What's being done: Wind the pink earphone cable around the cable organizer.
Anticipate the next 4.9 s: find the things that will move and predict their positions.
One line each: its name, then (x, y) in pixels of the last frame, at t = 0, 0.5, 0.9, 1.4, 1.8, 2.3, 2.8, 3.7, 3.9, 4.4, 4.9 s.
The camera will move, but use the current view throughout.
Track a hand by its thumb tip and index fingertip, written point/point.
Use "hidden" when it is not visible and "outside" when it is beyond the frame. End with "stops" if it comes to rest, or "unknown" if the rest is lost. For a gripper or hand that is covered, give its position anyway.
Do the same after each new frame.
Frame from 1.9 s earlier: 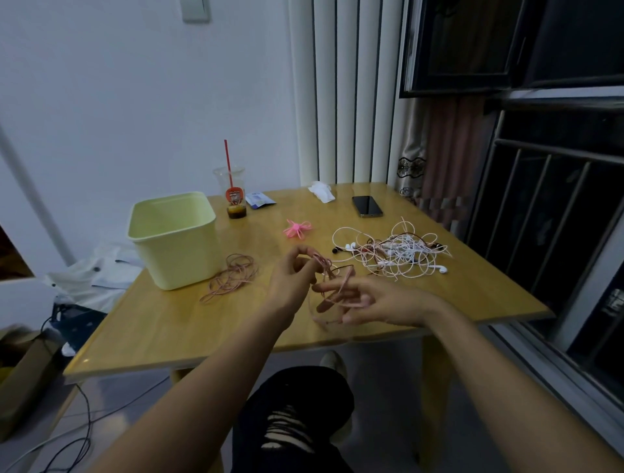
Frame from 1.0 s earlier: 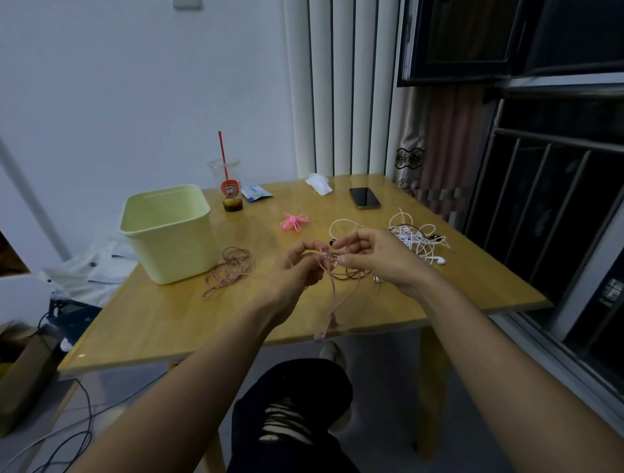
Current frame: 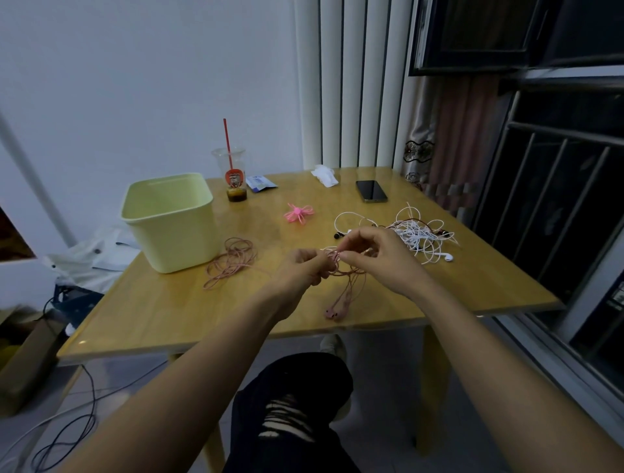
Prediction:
pink wired earphones: (338, 273) (338, 282) (339, 286) (330, 285) (339, 273) (336, 280) (337, 275) (335, 277) (338, 279) stops
left hand: (334, 260)/(339, 268) (328, 259)/(334, 271) (329, 266)/(334, 278) (325, 271)/(332, 277) (321, 268)/(328, 275) (328, 266)/(332, 273) (329, 270)/(329, 277) (330, 268)/(325, 269) (337, 264)/(326, 266) (340, 268)/(336, 278) (336, 266)/(338, 280)
right hand: (340, 253)/(338, 250) (335, 260)/(333, 258) (335, 269)/(332, 262) (337, 268)/(339, 270) (366, 245)/(361, 233) (331, 267)/(329, 264) (346, 258)/(346, 262) (332, 266)/(339, 266) (334, 262)/(344, 265) (342, 258)/(340, 269) (348, 257)/(341, 266)

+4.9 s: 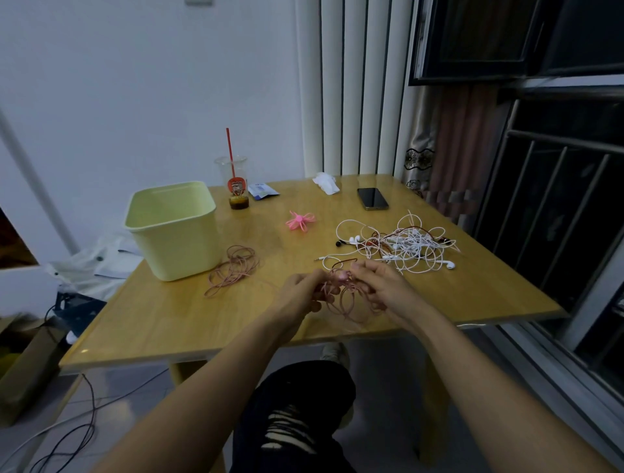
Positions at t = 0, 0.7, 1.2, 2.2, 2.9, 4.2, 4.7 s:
pink wired earphones: (343, 288) (339, 286) (334, 274) (295, 216) (298, 237) (309, 239) (311, 248)
left hand: (338, 274)/(340, 288) (330, 274)/(335, 284) (304, 257)/(315, 250) (268, 214)/(281, 211) (295, 223)/(295, 232) (297, 220)/(302, 230) (311, 232)/(315, 242)
right hand: (350, 265)/(343, 274) (380, 244)/(368, 259) (386, 283)/(391, 300) (331, 209)/(327, 209) (301, 227)/(296, 216) (331, 233)/(326, 233) (324, 239)/(321, 237)

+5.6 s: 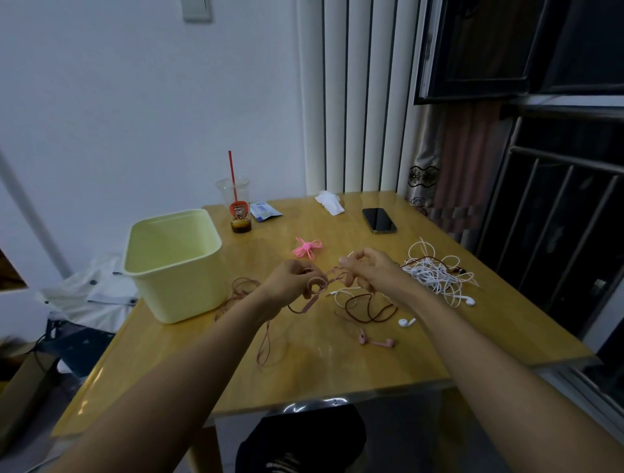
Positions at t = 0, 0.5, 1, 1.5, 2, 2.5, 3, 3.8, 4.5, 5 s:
pink wired earphones: (321, 286) (322, 274) (321, 282) (324, 289) (322, 274) (328, 261) (319, 274) (323, 283) (335, 292) (328, 299)
left hand: (323, 273)/(328, 284) (310, 261)/(317, 273) (321, 263)/(328, 278) (324, 273)/(332, 281) (311, 261)/(320, 269) (301, 254)/(312, 261) (291, 251)/(303, 255) (309, 254)/(329, 256) (311, 266)/(316, 273) (314, 266)/(321, 280)
right hand: (338, 259)/(343, 266) (347, 260)/(347, 266) (333, 262)/(335, 261) (335, 254)/(332, 243) (336, 279)/(334, 285) (370, 256)/(373, 259) (347, 272)/(342, 288) (316, 269)/(322, 251) (327, 270)/(327, 248) (333, 274)/(328, 269)

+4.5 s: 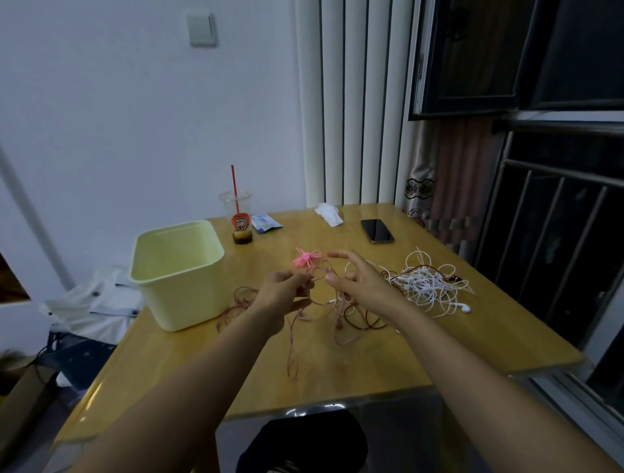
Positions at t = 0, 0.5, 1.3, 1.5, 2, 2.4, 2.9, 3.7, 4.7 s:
pink wired earphones: (333, 297) (326, 304) (308, 319) (305, 316) (309, 321) (307, 335) (295, 329) (307, 312) (321, 333)
left hand: (309, 272)/(315, 279) (313, 272)/(320, 286) (315, 284)/(314, 302) (299, 289)/(297, 308) (306, 285)/(304, 304) (298, 295)/(294, 313) (290, 290)/(286, 308) (281, 284)/(286, 286) (220, 260)/(231, 259)
right hand: (325, 276)/(325, 255) (331, 280)/(327, 275) (307, 285)/(309, 295) (345, 252)/(340, 264) (316, 283)/(316, 290) (359, 267)/(355, 268) (352, 268)/(349, 272) (330, 279)/(334, 285) (316, 309)/(314, 317)

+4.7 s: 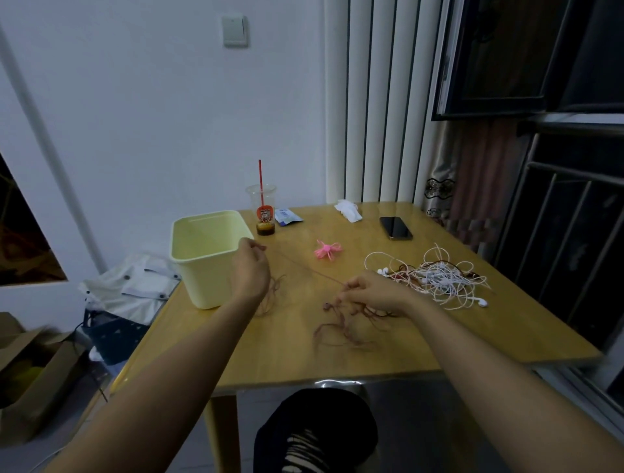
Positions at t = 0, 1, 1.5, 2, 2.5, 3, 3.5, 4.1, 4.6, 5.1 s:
pink wired earphones: (343, 317) (370, 325) (373, 324) (387, 326) (380, 323) (378, 321) (377, 319) (361, 311) (369, 320) (361, 313)
thin pinkish-brown cord: (272, 288) (290, 291) (271, 297) (290, 293) (291, 293) (286, 319) (286, 322) (286, 320) (285, 323) (272, 299)
left hand: (252, 245)/(262, 245) (275, 276)/(275, 280) (341, 287)/(344, 293) (275, 266)/(287, 272) (281, 263)/(294, 269) (319, 281)/(316, 260) (309, 263)/(317, 271) (323, 250)/(326, 264) (291, 278)/(290, 268) (330, 276)/(336, 277)
right hand: (339, 294)/(336, 302) (353, 286)/(352, 300) (343, 283)/(350, 295) (376, 304)/(368, 308) (356, 280)/(351, 292) (345, 279)/(344, 287) (347, 283)/(357, 297) (338, 281)/(323, 277) (348, 279)/(347, 291) (346, 287)/(347, 284)

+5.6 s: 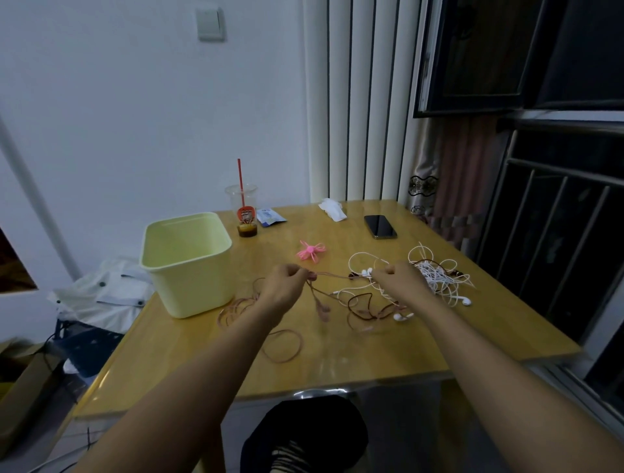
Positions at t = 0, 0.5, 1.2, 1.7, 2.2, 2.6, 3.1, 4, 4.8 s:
pink wired earphones: (331, 297) (335, 312) (342, 317) (339, 317) (339, 302) (339, 298) (336, 296) (343, 306) (338, 297)
left hand: (306, 268)/(318, 276) (320, 271)/(326, 283) (322, 296)/(334, 307) (327, 298)/(328, 308) (326, 299)/(337, 309) (332, 292)/(333, 292) (330, 284)/(337, 287) (338, 286)/(332, 284) (334, 285)/(337, 286)
right hand: (371, 270)/(384, 282) (328, 278)/(328, 282) (348, 271)/(340, 283) (329, 292)/(347, 302) (338, 279)/(345, 291) (348, 273)/(350, 287) (342, 277)/(342, 287) (345, 283)/(347, 287) (349, 276)/(347, 283)

